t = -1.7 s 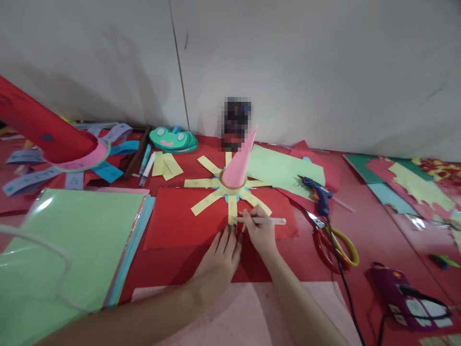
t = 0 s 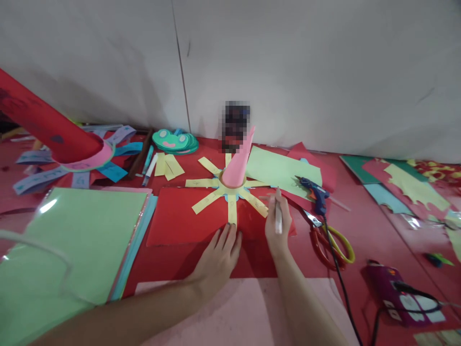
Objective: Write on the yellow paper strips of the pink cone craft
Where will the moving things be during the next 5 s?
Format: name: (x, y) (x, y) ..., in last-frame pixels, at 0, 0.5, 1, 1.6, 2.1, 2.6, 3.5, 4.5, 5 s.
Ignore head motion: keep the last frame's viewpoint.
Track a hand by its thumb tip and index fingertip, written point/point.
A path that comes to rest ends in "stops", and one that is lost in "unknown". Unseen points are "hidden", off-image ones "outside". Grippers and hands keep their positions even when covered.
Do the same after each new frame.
pink paper cone craft with yellow strips: (233, 175) (234, 175) (230, 174) (218, 174) (221, 184) (228, 182) stops
white pen: (278, 211) (272, 210) (288, 213) (290, 213) (266, 208) (266, 209) (259, 210) (259, 212) (257, 215)
left hand: (234, 250)/(239, 235) (243, 177)/(230, 153) (233, 162)/(229, 144) (221, 161)/(214, 137) (225, 185)/(222, 157) (230, 186)/(230, 156) (231, 291)/(249, 268) (230, 254)/(235, 229) (234, 253)/(229, 230)
right hand: (270, 200)/(265, 198) (265, 199)/(262, 200) (284, 201)/(278, 199) (287, 201)/(279, 197) (257, 205)/(256, 197) (258, 205)/(257, 198) (249, 206)/(249, 199) (249, 206)/(249, 200) (243, 203)/(240, 209)

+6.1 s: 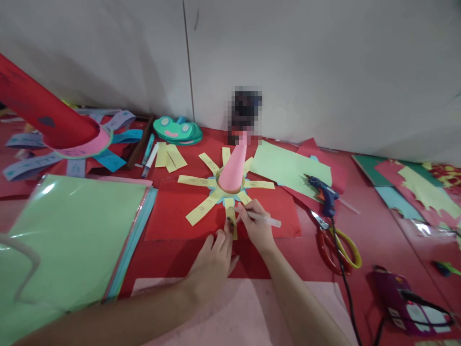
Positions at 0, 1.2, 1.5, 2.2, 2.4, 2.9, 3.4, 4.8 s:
white pen: (258, 217) (263, 223) (262, 224) (261, 224) (261, 223) (261, 224) (299, 218) (299, 208)
left hand: (234, 250)/(231, 229) (234, 253)/(234, 237) (230, 253)/(233, 239) (232, 252)/(233, 239) (232, 253)/(233, 239) (231, 253)/(232, 239) (229, 251)/(232, 236) (219, 127)/(217, 116)
right hand: (239, 205)/(243, 215) (243, 208)/(245, 215) (240, 208)/(249, 225) (239, 210)/(247, 225) (239, 211)/(248, 226) (239, 211)/(248, 226) (285, 195)/(283, 204) (294, 190)/(289, 192)

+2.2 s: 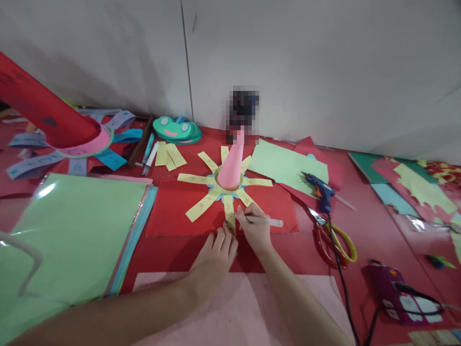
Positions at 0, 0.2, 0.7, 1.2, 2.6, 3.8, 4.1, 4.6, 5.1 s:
pink paper cone craft with yellow strips: (229, 174) (229, 174) (229, 174) (229, 174) (220, 171) (232, 176) (228, 180) (232, 184) (230, 186)
white pen: (259, 220) (259, 219) (259, 220) (295, 214) (296, 204) (295, 204) (292, 204) (290, 203) (288, 202)
left hand: (231, 248)/(231, 235) (231, 249)/(232, 235) (230, 249)/(231, 235) (228, 247)/(231, 233) (216, 125)/(214, 114) (220, 140)/(220, 102) (217, 135)/(215, 92) (232, 150)/(238, 124) (220, 178)/(219, 150)
right hand: (237, 206)/(245, 221) (237, 208)/(246, 222) (237, 208)/(246, 222) (282, 191)/(280, 200) (291, 187)/(286, 189) (289, 187)/(285, 189) (291, 187)/(284, 186) stops

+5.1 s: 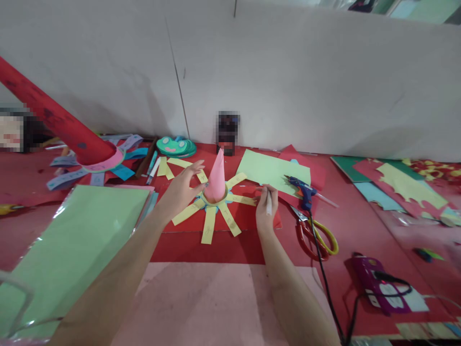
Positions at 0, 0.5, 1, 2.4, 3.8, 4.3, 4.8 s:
white pen: (269, 201) (266, 202) (264, 204) (264, 202) (257, 212) (244, 210) (244, 211)
left hand: (206, 182)/(206, 160) (227, 196)/(215, 164) (223, 195)/(214, 166) (221, 260)/(223, 266) (232, 249)/(224, 228) stops
right hand: (266, 187)/(263, 188) (263, 188)/(260, 188) (262, 191)/(258, 189) (260, 190)/(258, 187) (241, 198)/(234, 207) (228, 203)/(234, 213) (227, 204)/(233, 214)

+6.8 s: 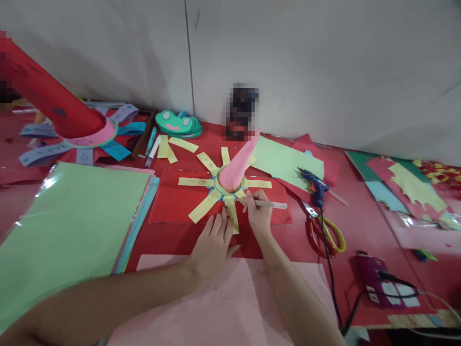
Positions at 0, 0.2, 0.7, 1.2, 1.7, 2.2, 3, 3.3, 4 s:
white pen: (264, 204) (264, 203) (265, 203) (268, 205) (249, 205) (244, 202) (255, 208) (252, 211) (251, 204)
left hand: (239, 241)/(231, 218) (239, 242)/(230, 217) (238, 241)/(230, 218) (241, 252)/(248, 246) (244, 273)/(248, 276) unknown
right hand: (248, 191)/(251, 204) (248, 190)/(251, 203) (249, 190)/(252, 202) (254, 190)/(254, 199) (242, 197)/(238, 192) (238, 199)/(233, 197) (247, 203)/(247, 200) (243, 207)/(241, 204) (245, 198)/(242, 192)

